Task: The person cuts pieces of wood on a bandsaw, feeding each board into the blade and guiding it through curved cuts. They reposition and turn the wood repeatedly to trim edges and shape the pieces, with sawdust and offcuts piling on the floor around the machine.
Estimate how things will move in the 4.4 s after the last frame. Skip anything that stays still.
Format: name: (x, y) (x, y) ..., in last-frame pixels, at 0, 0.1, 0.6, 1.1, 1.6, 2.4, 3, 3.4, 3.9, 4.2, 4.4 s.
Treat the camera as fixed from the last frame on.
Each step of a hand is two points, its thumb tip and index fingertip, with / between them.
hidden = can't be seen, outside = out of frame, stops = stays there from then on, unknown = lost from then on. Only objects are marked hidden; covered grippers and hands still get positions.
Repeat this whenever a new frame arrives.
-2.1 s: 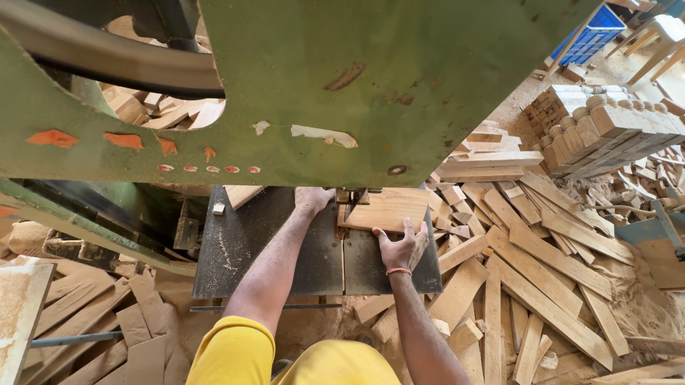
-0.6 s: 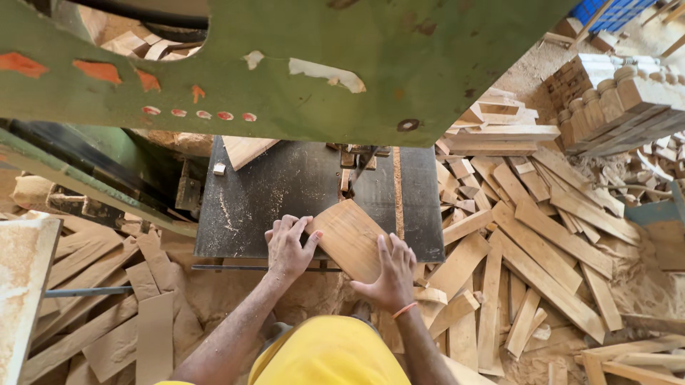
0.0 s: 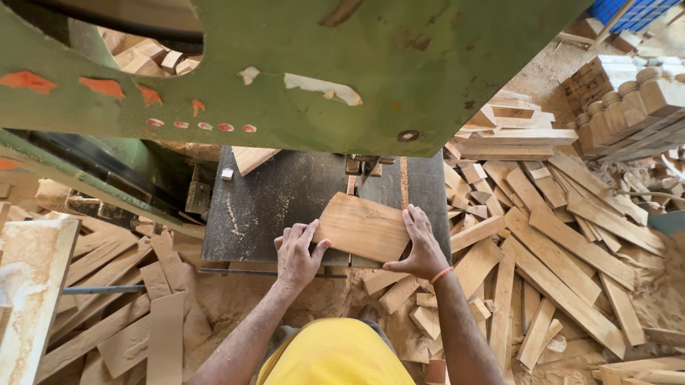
short wooden board: (364, 228) (364, 226) (366, 219) (365, 216) (367, 235) (373, 219) (372, 224) (359, 251) (352, 246) stops
left hand: (328, 242)/(314, 220) (330, 241)/(314, 218) (332, 235)/(315, 213) (332, 233)/(315, 211) (336, 258)/(317, 231) (343, 244)/(324, 218) (341, 247)/(324, 221) (322, 239)/(311, 220) (318, 226)/(311, 207) stops
right hand: (385, 267)/(405, 209) (385, 266)/(404, 210) (387, 254)/(405, 198) (387, 252)/(404, 195) (394, 267)/(406, 210) (398, 253)/(407, 197) (397, 259)/(408, 203) (363, 309)/(396, 258) (341, 301)/(385, 251) (340, 294)/(384, 248) (338, 292)/(383, 247)

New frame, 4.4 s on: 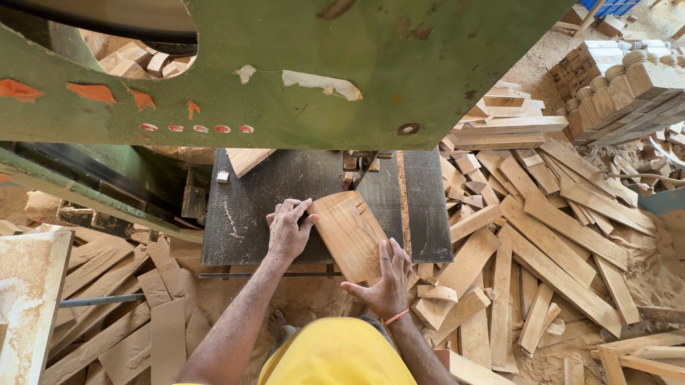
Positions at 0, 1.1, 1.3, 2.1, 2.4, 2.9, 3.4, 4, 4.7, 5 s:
short wooden board: (351, 236) (347, 230) (348, 231) (343, 229) (341, 226) (339, 223) (337, 220) (334, 217) stops
left hand: (317, 218)/(309, 200) (313, 216)/(306, 197) (312, 216)/(305, 197) (310, 212)/(305, 194) (308, 207)/(304, 190) (308, 203)/(304, 185) (306, 201)/(304, 183) (306, 191)/(304, 175) (306, 191)/(305, 173) (307, 185)/(305, 168)
right hand: (342, 288)/(384, 240) (338, 283)/(379, 238) (339, 283)/(379, 238) (335, 280)/(376, 235) (331, 276)/(372, 234) (326, 273)/(371, 234) (323, 270)/(368, 233) (315, 262)/(364, 231) (313, 260)/(363, 230) (310, 255)/(362, 227)

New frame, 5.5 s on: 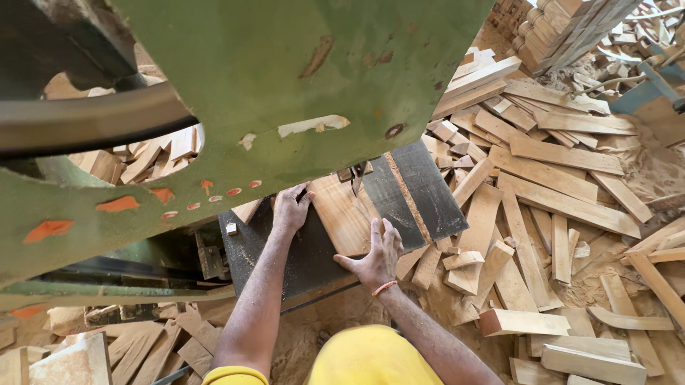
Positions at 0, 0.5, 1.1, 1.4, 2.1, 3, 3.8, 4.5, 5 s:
short wooden board: (346, 215) (351, 220) (377, 232) (376, 232) (406, 252) (391, 229) (388, 222) (386, 216) (386, 212)
left hand: (314, 193)/(308, 181) (317, 202)/(310, 187) (363, 290)/(326, 234) (361, 284)/(334, 231) (389, 292)/(368, 264) (386, 258)/(362, 233) (384, 250)/(359, 226) (384, 244)/(358, 221) (386, 241)/(360, 220)
right hand: (336, 259)/(378, 220) (349, 265)/(385, 222) (419, 244)/(416, 222) (414, 243)/(417, 221) (424, 285)/(428, 265) (395, 288)/(421, 234) (391, 278)/(416, 227) (388, 267)/(412, 219) (392, 262)/(411, 214)

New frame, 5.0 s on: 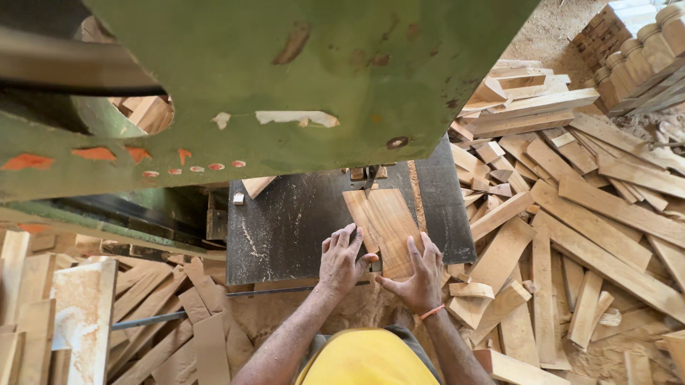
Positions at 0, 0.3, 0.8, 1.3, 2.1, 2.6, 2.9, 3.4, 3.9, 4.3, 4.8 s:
short wooden board: (385, 228) (385, 224) (387, 230) (386, 218) (388, 205) (388, 199) (388, 195) (392, 191) (394, 185) (402, 178) (391, 232)
left hand: (377, 257)/(358, 228) (379, 254)/(357, 226) (382, 259)/(357, 231) (382, 249)/(358, 224) (386, 234)/(361, 211) (386, 227)/(361, 206) (386, 224)/(360, 204) (369, 237)/(345, 217) (347, 251)/(332, 236) (347, 256)/(332, 239) (375, 289)/(356, 254)
right hand: (378, 280)/(410, 237) (380, 277)/(411, 233) (384, 283)/(413, 236) (387, 271)/(412, 225) (394, 255)/(413, 210) (393, 248)/(412, 202) (393, 245)/(411, 198) (395, 236)/(408, 188) (396, 224)/(404, 177) (393, 209)/(415, 170) (385, 280)/(413, 251)

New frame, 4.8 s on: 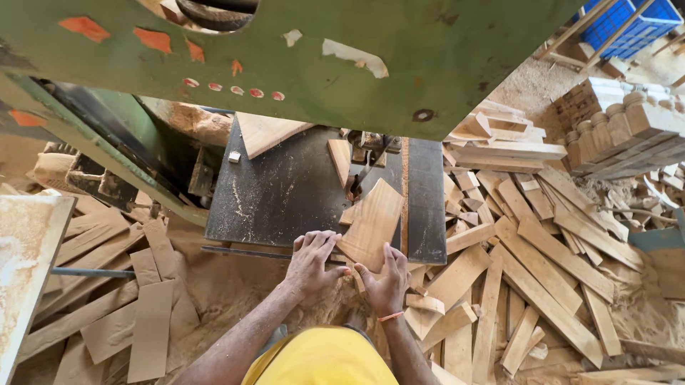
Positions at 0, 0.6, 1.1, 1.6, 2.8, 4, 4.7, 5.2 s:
short wooden board: (372, 222) (374, 213) (376, 207) (376, 205) (375, 200) (375, 197) (327, 279) outside
left hand: (348, 271)/(336, 236) (345, 236)/(343, 218) (347, 231)/(344, 214) (347, 231)/(343, 213) (351, 223)/(345, 208) (353, 223)/(346, 210) (319, 318)/(321, 312) unknown
right hand: (356, 268)/(387, 245) (356, 252)/(390, 233) (358, 248)/(389, 227) (359, 247)/(389, 225) (364, 237)/(393, 214) (369, 234)/(394, 212) (341, 312)/(344, 305) outside

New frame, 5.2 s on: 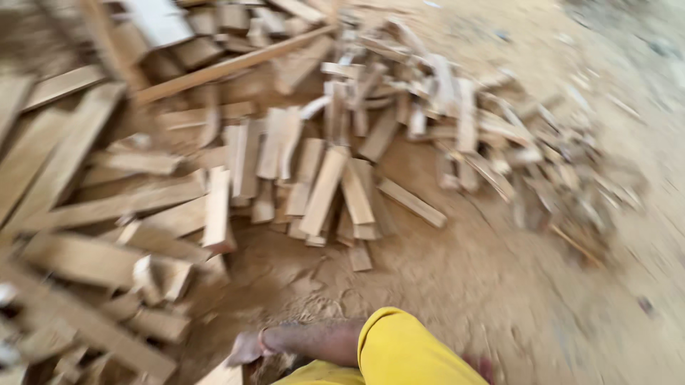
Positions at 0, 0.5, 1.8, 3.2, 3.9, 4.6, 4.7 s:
short wooden board: (222, 375) (580, 112) hidden hidden hidden hidden hidden
right hand: (218, 370)/(235, 366) (514, 176)/(508, 171) outside outside outside outside outside

